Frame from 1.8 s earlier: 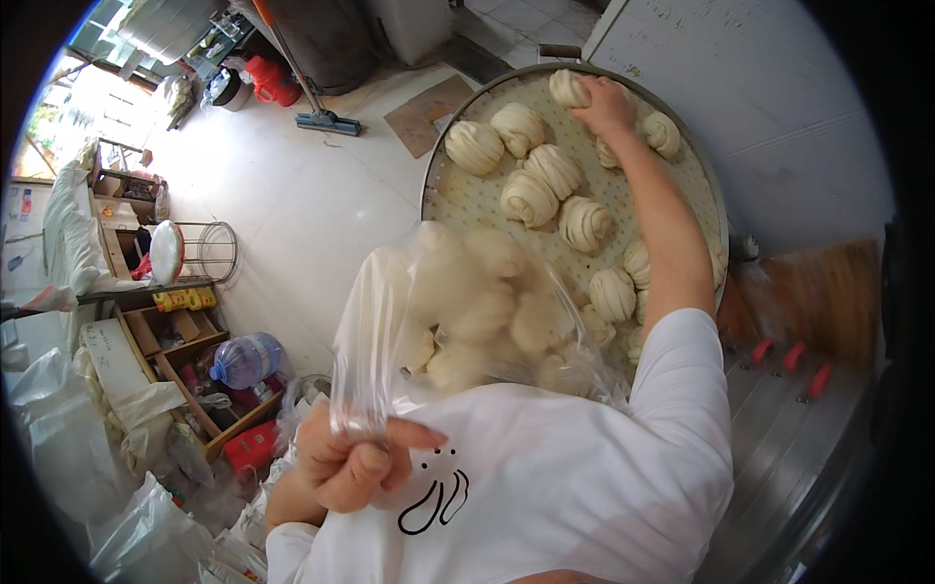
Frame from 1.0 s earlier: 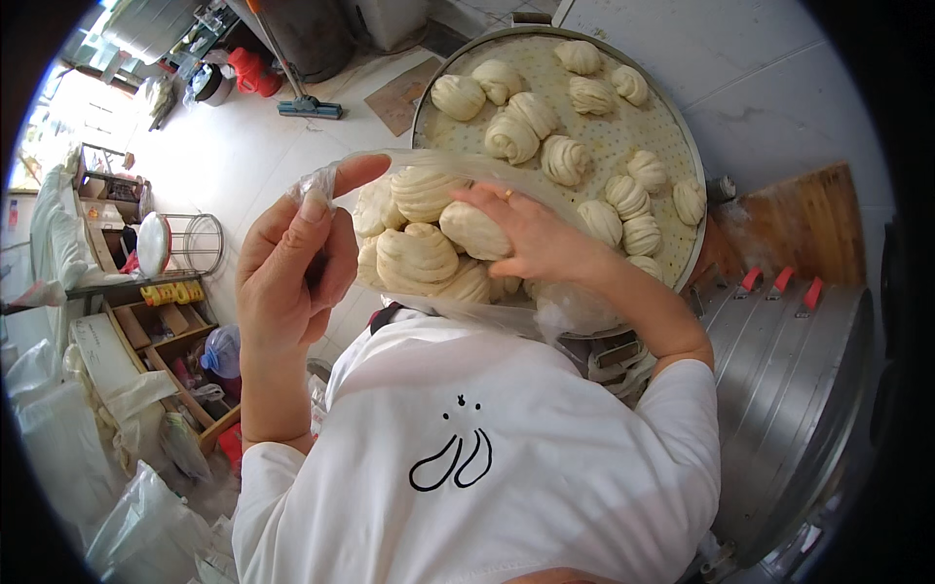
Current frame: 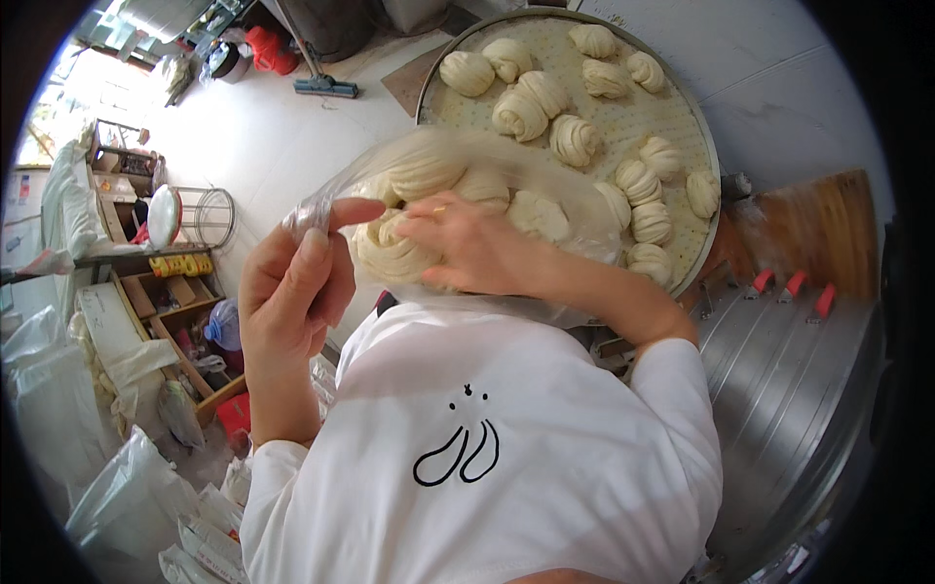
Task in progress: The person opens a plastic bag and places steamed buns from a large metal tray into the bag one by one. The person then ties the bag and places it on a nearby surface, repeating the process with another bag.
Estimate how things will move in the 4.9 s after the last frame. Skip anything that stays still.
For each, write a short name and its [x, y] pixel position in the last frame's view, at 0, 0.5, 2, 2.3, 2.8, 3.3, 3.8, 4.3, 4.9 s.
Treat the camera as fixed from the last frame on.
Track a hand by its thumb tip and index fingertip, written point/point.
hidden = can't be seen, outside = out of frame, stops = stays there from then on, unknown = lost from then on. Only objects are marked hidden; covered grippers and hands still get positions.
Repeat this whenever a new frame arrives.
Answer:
clear plastic bag: [475, 219] [431, 182] [440, 217] [140, 290] [75, 348] [98, 313] [155, 228] [150, 242] [118, 250]
twisted steamed bun: [394, 245] [500, 147] [591, 124] [591, 124] hidden hidden hidden hidden hidden
left hand: [309, 230]/[363, 198] [274, 211]/[325, 190] [246, 158]/[316, 140] [80, 219]/[140, 198] [61, 304]/[80, 274] [68, 336]/[76, 321] [138, 293]/[145, 282] [157, 282]/[159, 277] [113, 285]/[113, 280]
right hand: [434, 265]/[415, 231] [528, 179]/[522, 102] [606, 269]/[609, 245] [733, 340]/[711, 327] [315, 234]/[304, 195] [225, 208]/[231, 213] [166, 152]/[165, 153] [123, 209]/[125, 216] [118, 204]/[123, 216]

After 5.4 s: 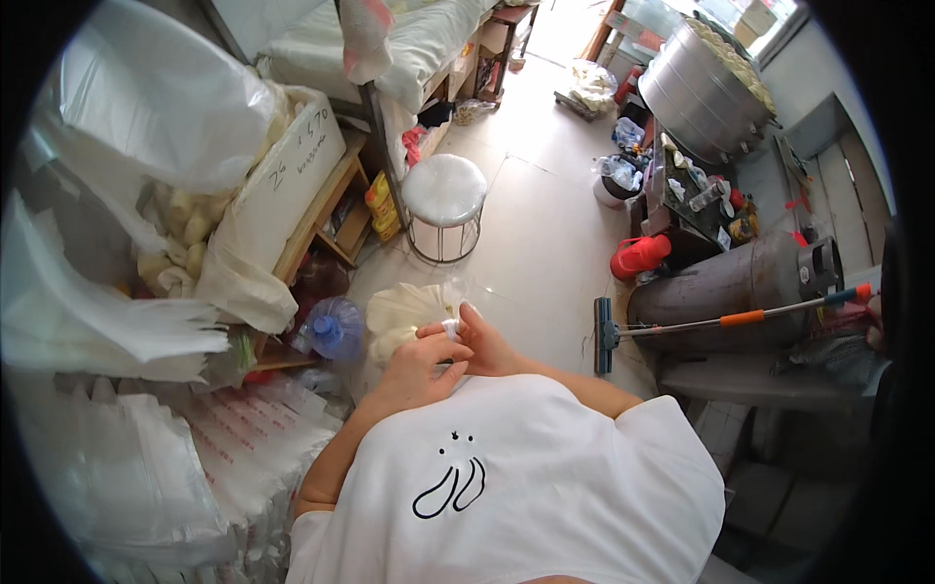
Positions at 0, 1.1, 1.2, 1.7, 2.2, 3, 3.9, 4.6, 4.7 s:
clear plastic bag: [409, 318] [425, 464] [413, 474] [376, 550] outside outside outside outside outside
left hand: [464, 361]/[466, 350] outside unknown
right hand: [467, 300]/[426, 331] [426, 402]/[430, 420] [403, 413]/[411, 427] [365, 506]/[377, 507] [358, 564]/[363, 559] outside outside unknown

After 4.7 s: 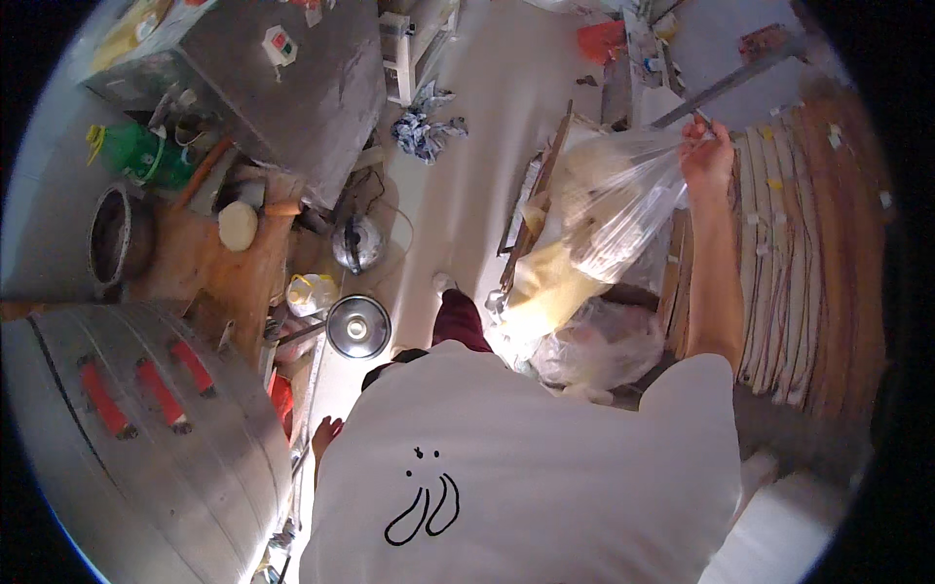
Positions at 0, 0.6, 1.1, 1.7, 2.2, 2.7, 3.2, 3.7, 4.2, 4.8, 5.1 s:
clear plastic bag: [614, 199] [616, 159] [595, 170] [594, 171] [590, 167] [590, 167] hidden hidden hidden hidden hidden
left hand: [335, 416]/[338, 415] [356, 353]/[356, 353] [387, 342]/[383, 345] [403, 343]/[400, 346] [396, 370]/[393, 369] [361, 451]/[361, 445] [382, 544]/[381, 535] outside outside outside outside
right hand: [711, 121]/[695, 117] [677, 177]/[673, 177] [637, 171]/[631, 171] [635, 168]/[629, 176] [574, 196]/[583, 195] [447, 307]/[448, 301] [341, 431]/[345, 429] [338, 572]/[343, 566] outside outside outside

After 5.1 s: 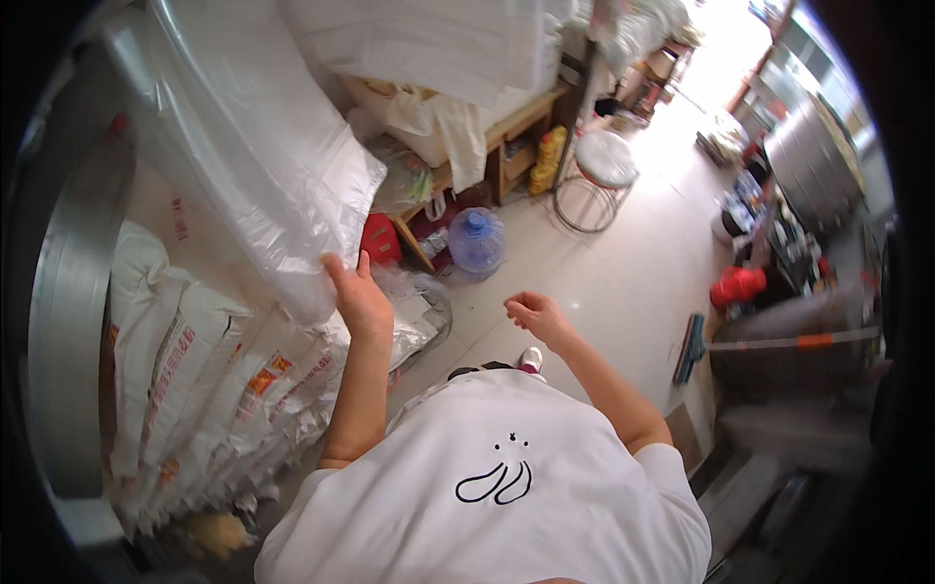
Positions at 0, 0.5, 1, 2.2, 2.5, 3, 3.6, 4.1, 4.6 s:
clear plastic bag: hidden [299, 172] [333, 154] [387, 115] [398, 143] [590, 223] [593, 284] [620, 392] [637, 451]
left hand: [323, 257]/[323, 241] [399, 252]/[397, 235] [412, 239]/[398, 208] [454, 208]/[463, 208] [536, 231]/[507, 198] [605, 284]/[607, 286] [569, 274]/[606, 259] [626, 333]/[652, 328] [688, 389]/[708, 361]
right hand: [509, 305]/[508, 310] [395, 252]/[392, 219] [442, 175]/[444, 172] [548, 149]/[545, 132] [554, 215]/[550, 198] [582, 315]/[575, 308] [667, 366]/[665, 363] [657, 468]/[679, 440] [666, 500]/[651, 500]

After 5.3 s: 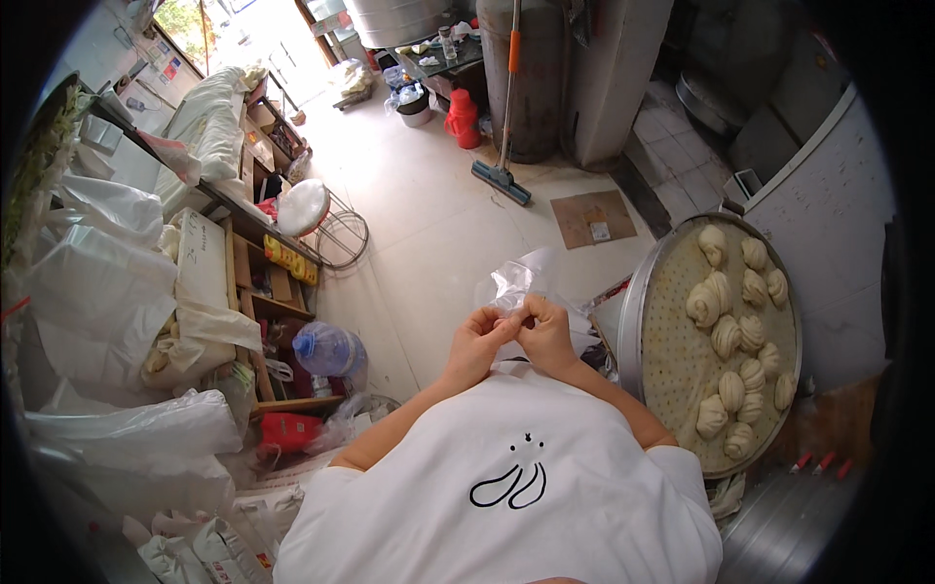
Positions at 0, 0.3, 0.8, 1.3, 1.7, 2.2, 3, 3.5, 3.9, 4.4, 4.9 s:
clear plastic bag: [516, 289] [505, 287] [495, 289] [510, 279] [566, 268] [571, 192] [555, 237] [596, 222] [613, 208] [543, 221] [600, 208]
pair of twisted steamed buns: [709, 298] [709, 298] [709, 298] [709, 298] [709, 298] [709, 298] [709, 298] [719, 289] [548, 227] [580, 227] [617, 227]
pair of twisted steamed buns: [720, 404] [720, 404] [720, 404] [720, 404] [720, 404] [720, 404] [720, 404] [720, 404] [720, 404] [721, 399] [707, 330]
left hand: [510, 318]/[511, 316] [493, 309]/[503, 315] [479, 296]/[494, 307] [489, 284]/[504, 293] [486, 267]/[486, 263] [518, 219]/[516, 167] [475, 203]/[485, 207] [569, 144]/[579, 147] [593, 135]/[601, 139] [492, 132]/[499, 135] [545, 124]/[559, 131]
right hand: [505, 320]/[517, 323] [502, 322]/[514, 323] [519, 304]/[519, 311] [533, 294]/[533, 298] [637, 242]/[639, 249] [623, 161]/[618, 157] [651, 273]/[664, 258] [708, 299]/[722, 285] [557, 253]/[553, 227] [706, 394]/[738, 393] [710, 339]/[704, 316]

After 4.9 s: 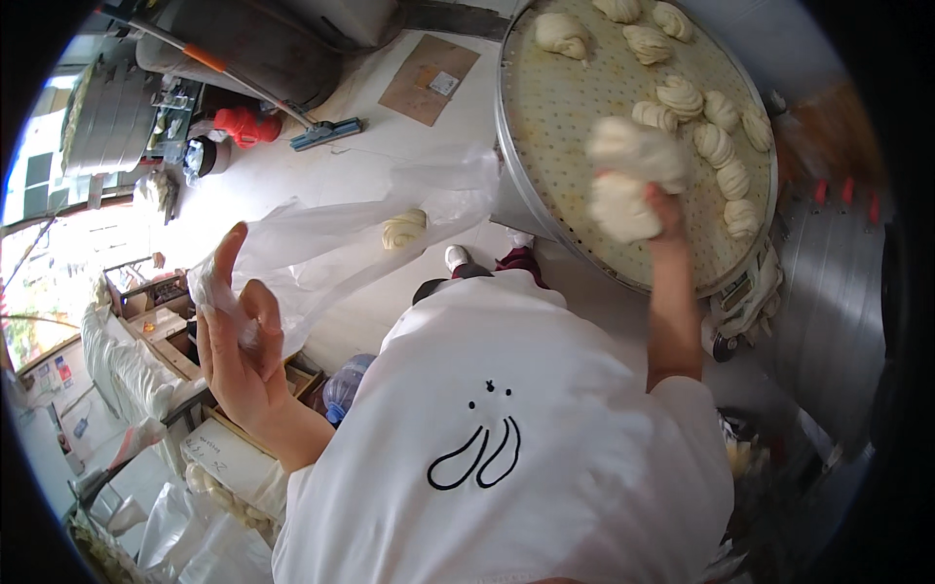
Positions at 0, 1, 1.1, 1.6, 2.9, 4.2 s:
clear plastic bag: [358, 248] [393, 237] [394, 237] [403, 244] [363, 281] [369, 299]
pair of twisted steamed buns: [403, 229] [406, 231] [406, 231] [400, 242] [365, 272] hidden
cluster of twisted steamed buns: [735, 197] [734, 183] [737, 184] [712, 215] [528, 224] hidden
twisted steamed bun: [654, 117] [654, 117] [654, 117] [654, 117] [654, 117] [431, 246]
twisted steamed bun: [713, 143] [713, 143] [713, 143] [695, 153] [641, 213] [641, 213]
left hand: [202, 303]/[227, 243] [199, 286]/[209, 244] [202, 290]/[209, 245] [218, 295]/[233, 245] [250, 343]/[271, 238] [262, 361]/[283, 259]
right hand: [643, 195]/[616, 158] [718, 180]/[748, 193] [722, 183]/[748, 196] [730, 202]/[720, 198] [507, 255]/[481, 218] [478, 248]/[442, 208]

